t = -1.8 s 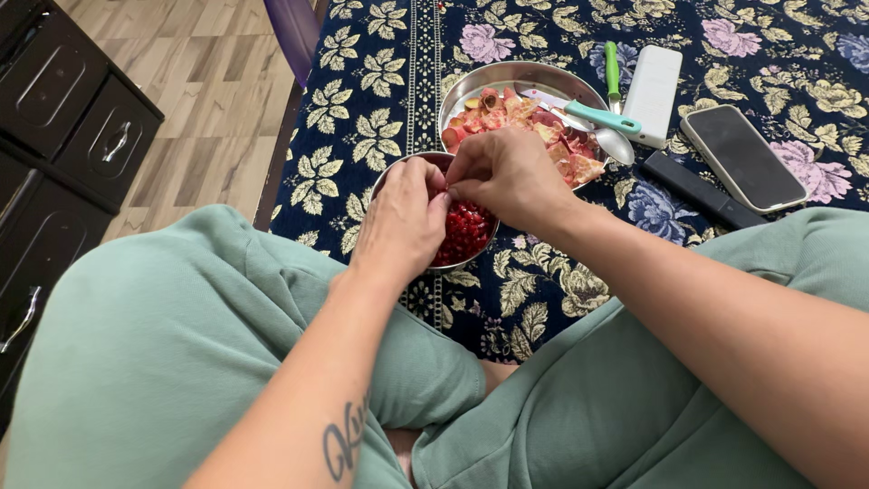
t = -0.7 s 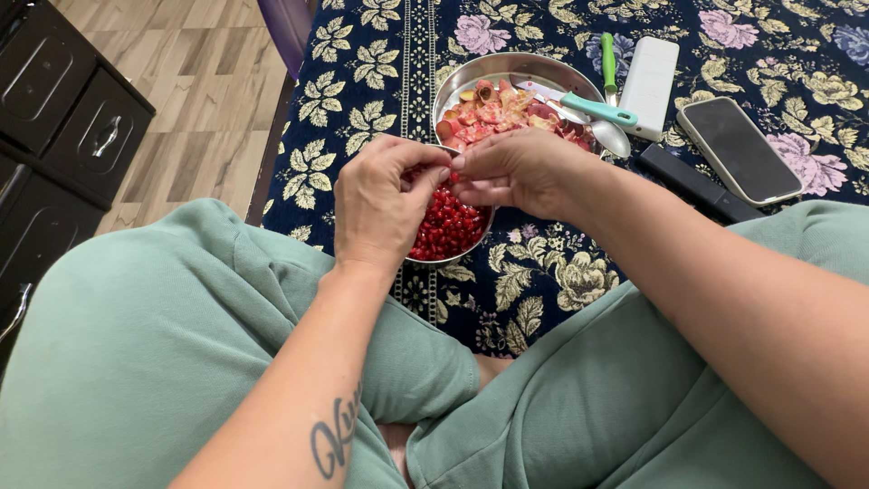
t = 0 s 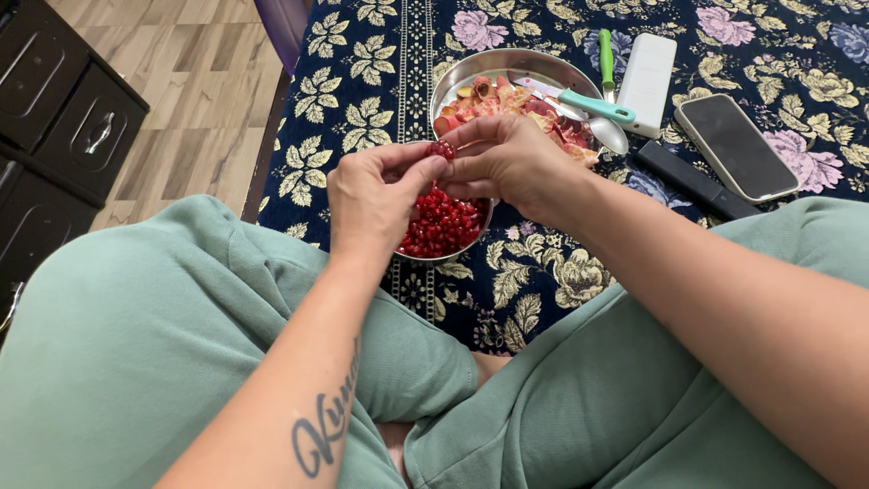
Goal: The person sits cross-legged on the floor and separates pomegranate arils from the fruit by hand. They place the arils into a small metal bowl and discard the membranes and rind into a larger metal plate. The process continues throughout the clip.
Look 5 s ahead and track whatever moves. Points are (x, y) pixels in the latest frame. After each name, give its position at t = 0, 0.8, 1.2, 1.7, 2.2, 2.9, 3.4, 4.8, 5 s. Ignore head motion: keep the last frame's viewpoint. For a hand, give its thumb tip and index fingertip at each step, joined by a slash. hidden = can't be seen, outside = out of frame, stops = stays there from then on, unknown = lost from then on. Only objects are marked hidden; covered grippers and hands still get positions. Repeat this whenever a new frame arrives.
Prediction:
small cluster of pomegranate arils: (441, 152) (437, 155) (436, 153) (438, 150) (437, 147) (424, 141) (407, 137) hidden hidden
left hand: (434, 163)/(427, 152) (417, 153)/(424, 150) (414, 152)/(426, 146) (427, 152)/(429, 144) (439, 165)/(422, 157) (417, 149)/(413, 146) (408, 147)/(389, 136) (405, 157)/(403, 163) (430, 144)/(427, 153)
right hand: (447, 164)/(444, 149) (447, 170)/(438, 142) (446, 164)/(436, 140) (444, 163)/(435, 147) (448, 161)/(449, 148) (456, 139)/(441, 132) (455, 131)/(447, 130) (455, 177)/(450, 173) (503, 122)/(498, 121)

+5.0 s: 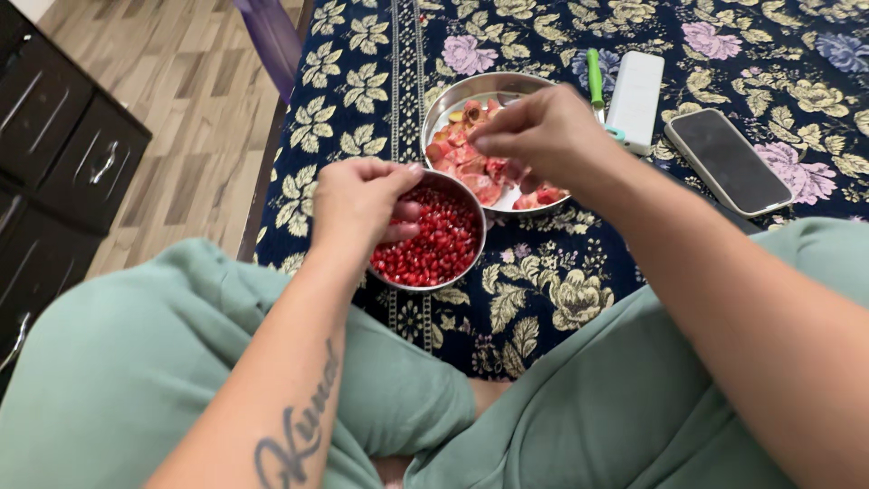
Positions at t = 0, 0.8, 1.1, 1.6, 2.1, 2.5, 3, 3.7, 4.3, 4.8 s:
small cluster of pomegranate arils: hidden (431, 171) (422, 174) (416, 183) (417, 184) (416, 181) (418, 175) (424, 172) (422, 175) (426, 168)
left hand: (415, 170)/(413, 177) (372, 114)/(434, 158) (416, 184)/(418, 163) (399, 177)/(401, 170) (409, 193)/(406, 192) (414, 196)/(410, 190) (399, 178)/(399, 174) (407, 176)/(414, 176) (405, 181)/(414, 184) (416, 186)/(420, 190)
right hand: (487, 145)/(482, 143) (445, 174)/(442, 163) (439, 168)/(435, 177) (435, 181)/(434, 177) (434, 184)/(422, 174) (435, 184)/(425, 174) (436, 178)/(426, 169) (436, 180)/(427, 165) (440, 179)/(435, 165) (442, 176)/(438, 161)

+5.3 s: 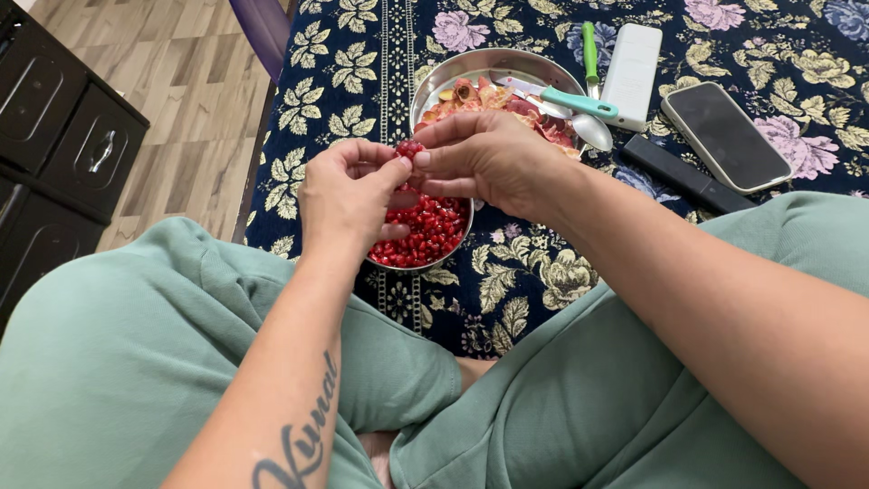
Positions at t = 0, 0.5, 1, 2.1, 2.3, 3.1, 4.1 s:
left hand: (404, 160)/(397, 159) (404, 167)/(400, 148) (399, 157)/(388, 156) (409, 157)/(415, 165) (415, 159)/(414, 165) (413, 146)/(411, 151) (408, 143)/(413, 142)

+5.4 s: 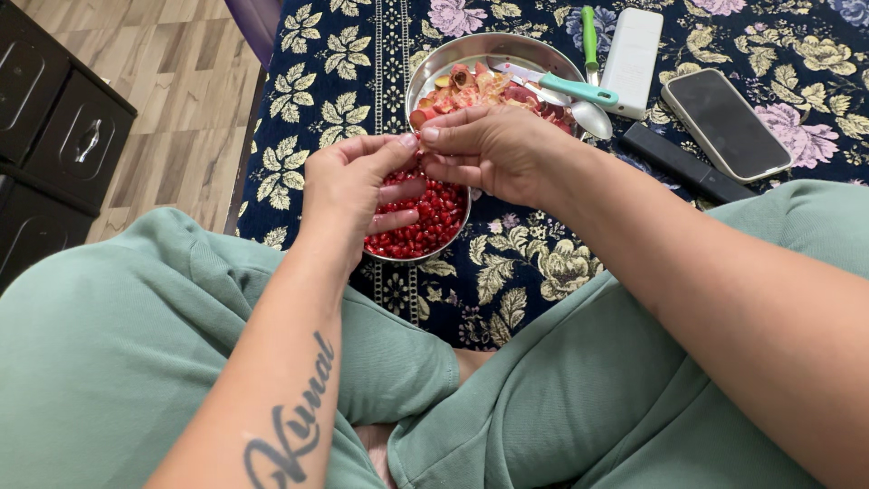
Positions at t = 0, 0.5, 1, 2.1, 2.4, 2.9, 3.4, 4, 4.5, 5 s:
small cluster of pomegranate arils: (418, 141) (414, 148) (419, 145) (420, 164) (413, 171) hidden hidden hidden hidden hidden
small pomegranate rind scrap: hidden hidden hidden hidden hidden hidden (490, 115) (428, 95) hidden hidden
left hand: (404, 144)/(406, 149) (406, 145)/(405, 151) (413, 147)/(408, 143) (417, 154)/(418, 152) (405, 173)/(413, 156) (357, 112)/(365, 82) (388, 135)/(391, 112) (410, 114)/(409, 83) (401, 145)/(401, 137) (394, 156)/(393, 161)
right hand: (434, 130)/(431, 131) (429, 136)/(431, 136) (429, 140)/(423, 136) (431, 154)/(427, 147) (432, 158)/(428, 151) (522, 82)/(525, 64) (493, 100)/(487, 93) (446, 99)/(437, 104) (425, 143)/(415, 174) (444, 200)/(461, 207)

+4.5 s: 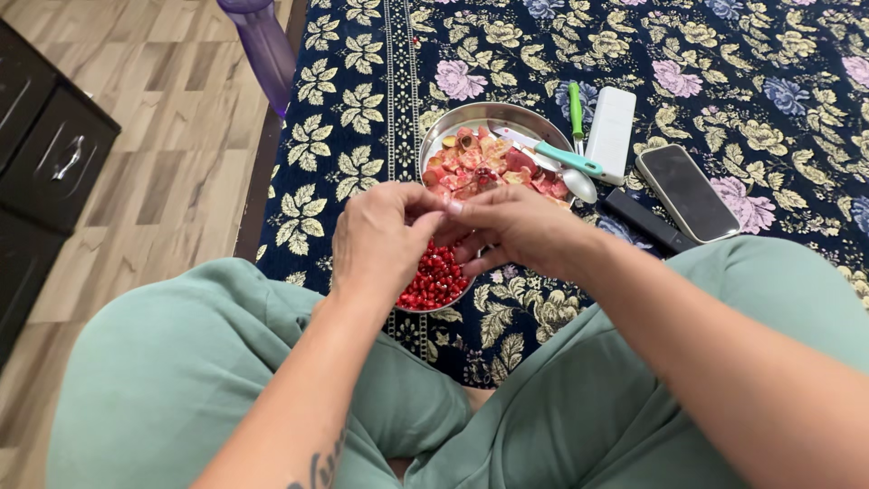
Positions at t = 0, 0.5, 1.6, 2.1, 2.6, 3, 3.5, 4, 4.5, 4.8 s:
pomegranate rind piece with pith and arils: hidden hidden (480, 180) (491, 146) (471, 150) (461, 160) (465, 163) (477, 150) (488, 157) (487, 166)
left hand: (439, 212)/(437, 205) (426, 216)/(422, 219) (445, 193)/(450, 179) (492, 160)/(480, 130) (464, 160)/(462, 148) (455, 170)/(449, 153) (459, 176)/(453, 159) (481, 176)/(467, 140) (492, 167)/(481, 148) (498, 178)/(476, 160)
right hand: (455, 209)/(443, 232) (463, 253)/(476, 259) (481, 187)/(487, 170) (508, 149)/(497, 147) (511, 188)/(514, 169) (531, 215)/(536, 189) (523, 174)/(510, 156) (502, 155)/(490, 149) (501, 169)/(491, 163) (507, 169)/(505, 166)

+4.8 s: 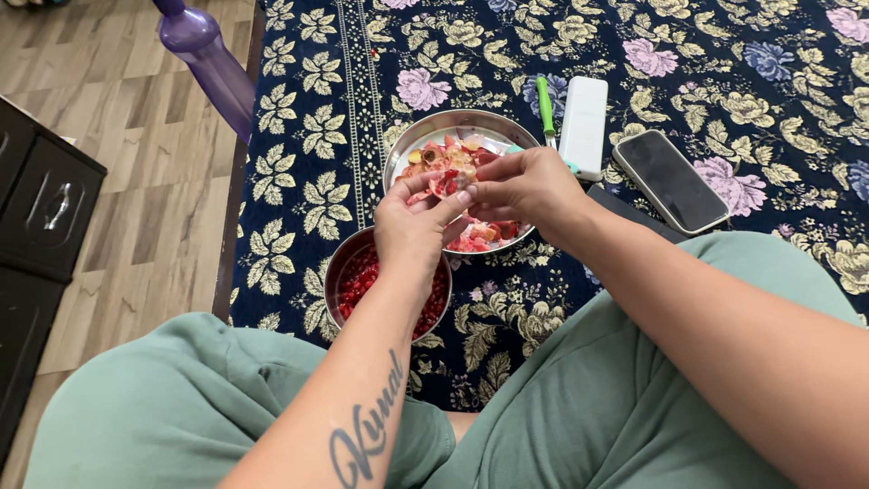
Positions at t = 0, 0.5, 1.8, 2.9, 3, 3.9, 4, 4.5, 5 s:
pomegranate rind piece with pith and arils: (452, 185) (454, 182) (421, 225) (399, 253) (405, 255) (400, 261) (398, 261) (403, 257) (381, 252)
left hand: (463, 198)/(441, 180) (453, 190)/(441, 180) (409, 218)/(405, 203) (383, 250)/(380, 231) (394, 256)/(393, 232) (400, 278)/(389, 250) (399, 277)/(387, 250) (394, 274)/(381, 258) (360, 252)/(374, 226)
right hand: (473, 187)/(473, 181) (480, 180)/(473, 172) (438, 230)/(439, 224) (422, 260)/(408, 237) (419, 260)/(407, 239) (407, 264)/(401, 246) (406, 265)/(403, 246) (417, 251)/(412, 238) (473, 206)/(479, 206)

